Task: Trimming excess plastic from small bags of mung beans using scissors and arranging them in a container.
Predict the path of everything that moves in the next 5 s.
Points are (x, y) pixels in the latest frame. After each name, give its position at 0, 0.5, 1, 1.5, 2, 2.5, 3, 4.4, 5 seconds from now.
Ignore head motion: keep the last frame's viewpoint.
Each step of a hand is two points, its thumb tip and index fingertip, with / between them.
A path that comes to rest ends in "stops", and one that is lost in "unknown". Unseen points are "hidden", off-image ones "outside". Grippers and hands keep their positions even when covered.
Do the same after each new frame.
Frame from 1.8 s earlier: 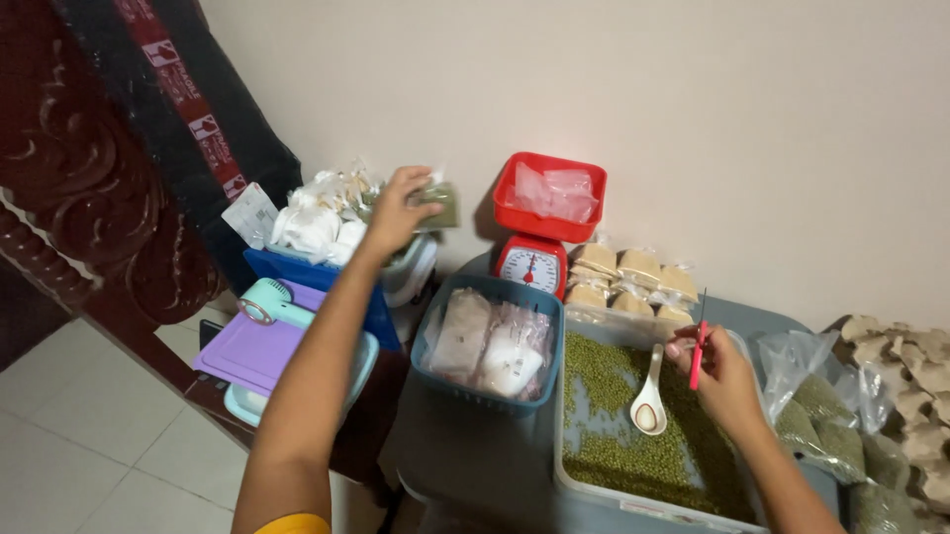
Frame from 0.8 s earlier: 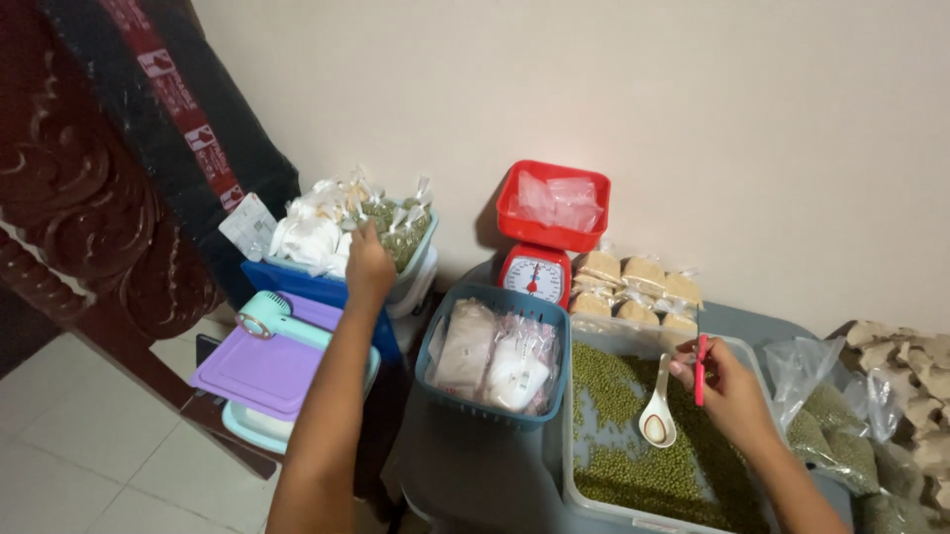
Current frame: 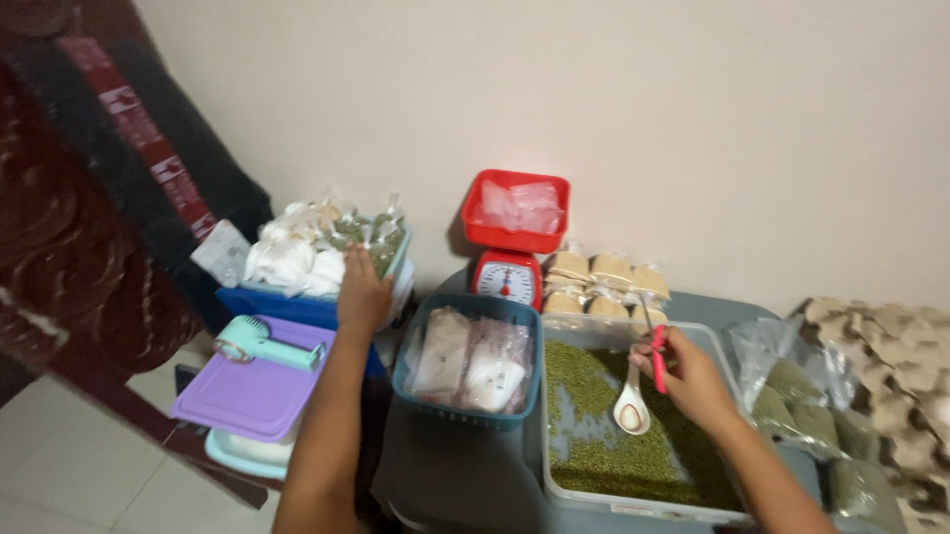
red-handled scissors: (656, 349) (714, 334) (789, 423) (801, 436) (701, 337) (721, 296) (723, 298) (759, 299) (747, 277)
small bag of mung beans: hidden hidden (780, 394) (770, 423) (667, 334) (661, 360) (660, 359) (669, 375) (682, 356)
left hand: (393, 274)/(361, 246) (396, 245)/(357, 215) (650, 301)/(643, 244) (705, 366)/(703, 339) (670, 301)/(674, 309) (692, 325)/(693, 327) (680, 337)/(670, 323) (694, 352)/(692, 335) (693, 338)/(707, 324)
right hand: (631, 363)/(646, 347) (695, 346)/(708, 332) (752, 449)/(790, 447) (752, 451)/(776, 445) (663, 345)/(699, 334) (670, 300)/(693, 298) (677, 296)/(701, 297) (709, 288)/(735, 296) (694, 290)/(719, 277)

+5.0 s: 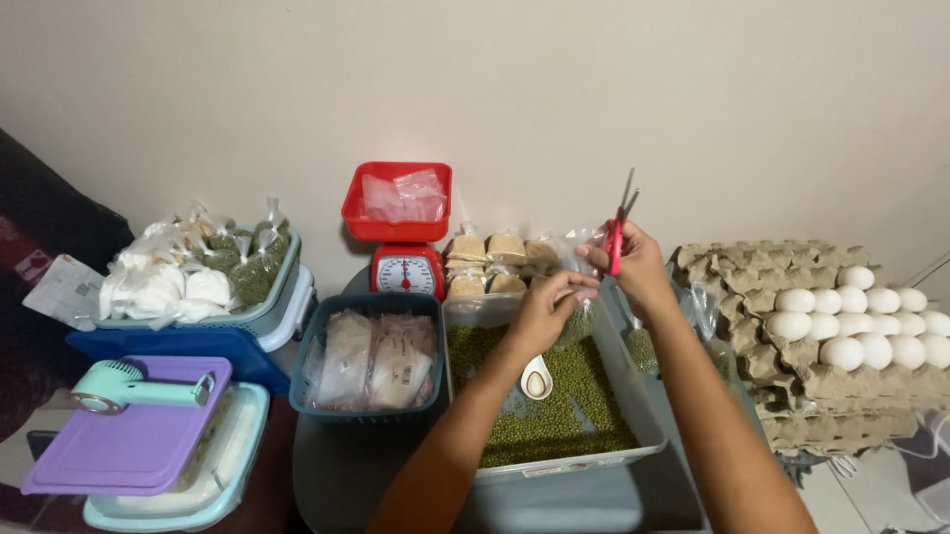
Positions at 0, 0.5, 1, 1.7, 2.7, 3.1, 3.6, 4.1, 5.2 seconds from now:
red-handled scissors: (617, 233) (658, 269) (640, 307) (634, 303) (632, 304) (632, 303) (619, 306) (575, 309) (573, 322)
small bag of mung beans: (576, 314) (574, 329) (578, 342) (580, 347) (578, 347) (576, 346) (572, 325) (546, 327) (549, 335)
clear plastic offcut: hidden hidden hidden hidden hidden hidden (567, 248) (508, 205) (403, 182)
left hand: (582, 296)/(592, 281) (581, 303)/(597, 276) (598, 325)/(610, 282) (599, 327)/(610, 285) (592, 329)/(609, 285) (589, 331)/(602, 282) (578, 305)/(578, 244) (505, 234)/(514, 221) (404, 177)/(394, 161)
right hand: (576, 251)/(595, 237) (653, 299)/(666, 297) (640, 336)/(651, 329) (636, 327)/(646, 321) (633, 328)/(648, 327) (635, 323)/(640, 321) (590, 341)/(591, 312) (542, 338)/(556, 305) (546, 347)/(563, 316)

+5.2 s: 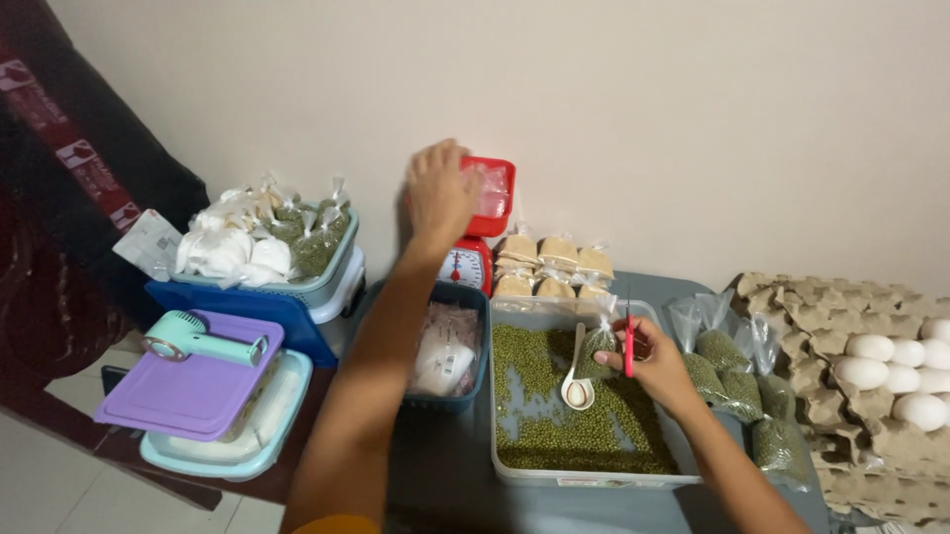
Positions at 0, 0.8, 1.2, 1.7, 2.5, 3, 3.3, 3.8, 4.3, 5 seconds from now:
red-handled scissors: (628, 340) (650, 329) (641, 334) (636, 338) (637, 341) (631, 343) (631, 344) (627, 344) (614, 352) (715, 316)
small bag of mung beans: (600, 350) (582, 313) (388, 224) (307, 253) (322, 254) (318, 256) (318, 255) (324, 250) (315, 256) (303, 265)
small bag of mung beans: (776, 398) (776, 398) (776, 398) (776, 398) (776, 398) (776, 398) (776, 398) (776, 398) (759, 376) (735, 347)
left hand: (474, 173)/(466, 156) (593, 334)/(596, 292) (428, 238)/(382, 188) (311, 261)/(299, 229) (318, 250)/(301, 239) (309, 254)/(295, 239) (336, 252)/(292, 235) (323, 249)/(305, 234) (313, 230)/(273, 223) (660, 308)/(666, 284)
right hand: (596, 362)/(616, 332) (615, 341)/(628, 321) (612, 349)/(624, 324) (610, 352)/(616, 333) (611, 358)/(615, 339) (609, 358)/(611, 344) (606, 359)/(610, 342) (606, 360)/(609, 346) (602, 369)/(606, 338) (684, 330)/(708, 318)

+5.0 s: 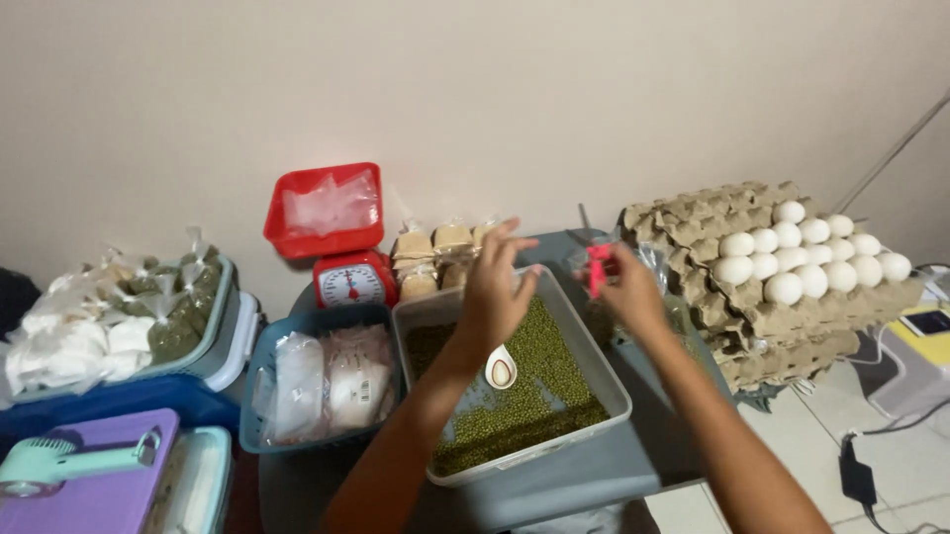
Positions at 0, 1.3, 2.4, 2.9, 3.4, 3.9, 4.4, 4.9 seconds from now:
red-handled scissors: (595, 260) (524, 261) (550, 240) (553, 239) (549, 241) (552, 236) (584, 275) (574, 281)
small bag of mung beans: (620, 282) (482, 272) (515, 316) (518, 319) (510, 298) (507, 307) (512, 317) (525, 337)
left hand: (537, 270)/(535, 247) (482, 244)/(481, 243) (528, 276)/(532, 276) (529, 274)/(533, 274) (511, 275)/(501, 268) (503, 280)/(516, 264) (511, 293)/(518, 246) (541, 314)/(542, 261)
right hand: (572, 281)/(590, 262) (489, 284)/(509, 265) (517, 246)/(531, 238) (515, 246)/(532, 239) (511, 250)/(526, 243) (515, 244)/(531, 237) (580, 300)/(590, 299) (580, 309)/(580, 300)

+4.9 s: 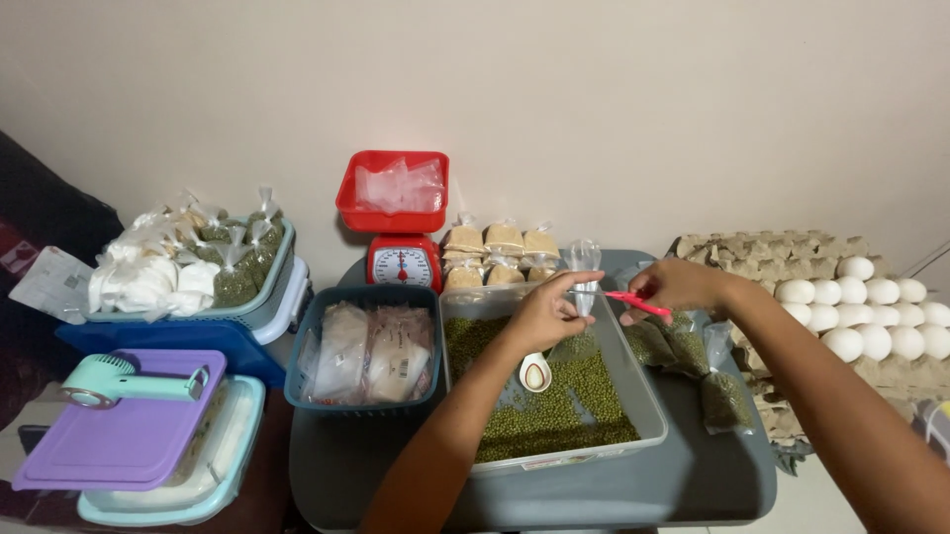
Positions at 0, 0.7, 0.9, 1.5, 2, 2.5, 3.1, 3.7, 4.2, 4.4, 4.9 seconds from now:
red-handled scissors: (626, 298) (628, 299) (628, 299) (646, 285) (577, 291) (564, 303) (568, 300) (542, 296) (549, 322) (544, 336) (532, 339)
small bag of mung beans: (573, 343) (575, 347) (574, 346) (566, 323) (553, 301) (542, 312) (542, 308) (506, 305) (289, 192) (198, 174) (169, 197)
clear plastic offcut: hidden hidden hidden (559, 244) (514, 206) (397, 172) hidden hidden hidden hidden hidden
left hand: (592, 323)/(601, 272) (589, 330)/(601, 280) (589, 330)/(602, 280) (573, 307)/(576, 251) (534, 243)/(531, 217) (387, 175)/(395, 161) (430, 211)/(430, 197) (514, 310)/(514, 284) (292, 185)/(290, 169) (196, 161)/(183, 145) (166, 186)/(152, 173)
right hand: (630, 326)/(629, 318) (634, 322)/(634, 319) (633, 323)/(637, 321) (632, 312)/(643, 310) (548, 316)/(564, 289) (537, 326)/(555, 299) (537, 323)/(556, 297) (515, 327)/(528, 291) (534, 346)/(529, 326) (532, 362)/(530, 339) (522, 366)/(519, 344)

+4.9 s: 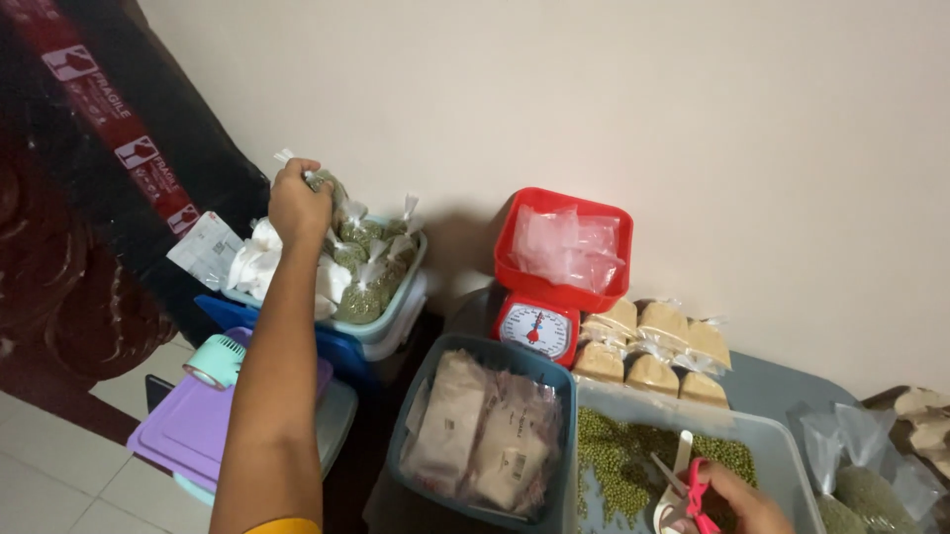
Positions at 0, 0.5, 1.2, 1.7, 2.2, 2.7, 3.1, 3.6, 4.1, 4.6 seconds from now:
red-handled scissors: (690, 494) (690, 496) (688, 502) (698, 475) (835, 467) (858, 525) (866, 526) (827, 459) (808, 430) (914, 472)
small bag of mung beans: (325, 197) (340, 215) (341, 217) stops
small bag of mung beans: outside outside outside outside outside (830, 527) outside (760, 449) (721, 482) (760, 528)
left hand: (325, 184)/(317, 168) (343, 205)/(335, 186) (336, 212)/(328, 185) (494, 201)/(500, 180) (753, 445)/(758, 435) (702, 442)/(719, 425) (702, 448)/(720, 429) (780, 417)/(766, 409) (761, 447)/(768, 458) (810, 478)/(805, 494)
right hand: (668, 525)/(670, 492) (667, 526)/(677, 508) (674, 525)/(673, 495) (692, 499)/(692, 467) (790, 473)/(824, 462) outside/(880, 525) outside/(872, 532) (761, 467)/(821, 452) (769, 412)/(779, 424) (834, 436)/(845, 458)

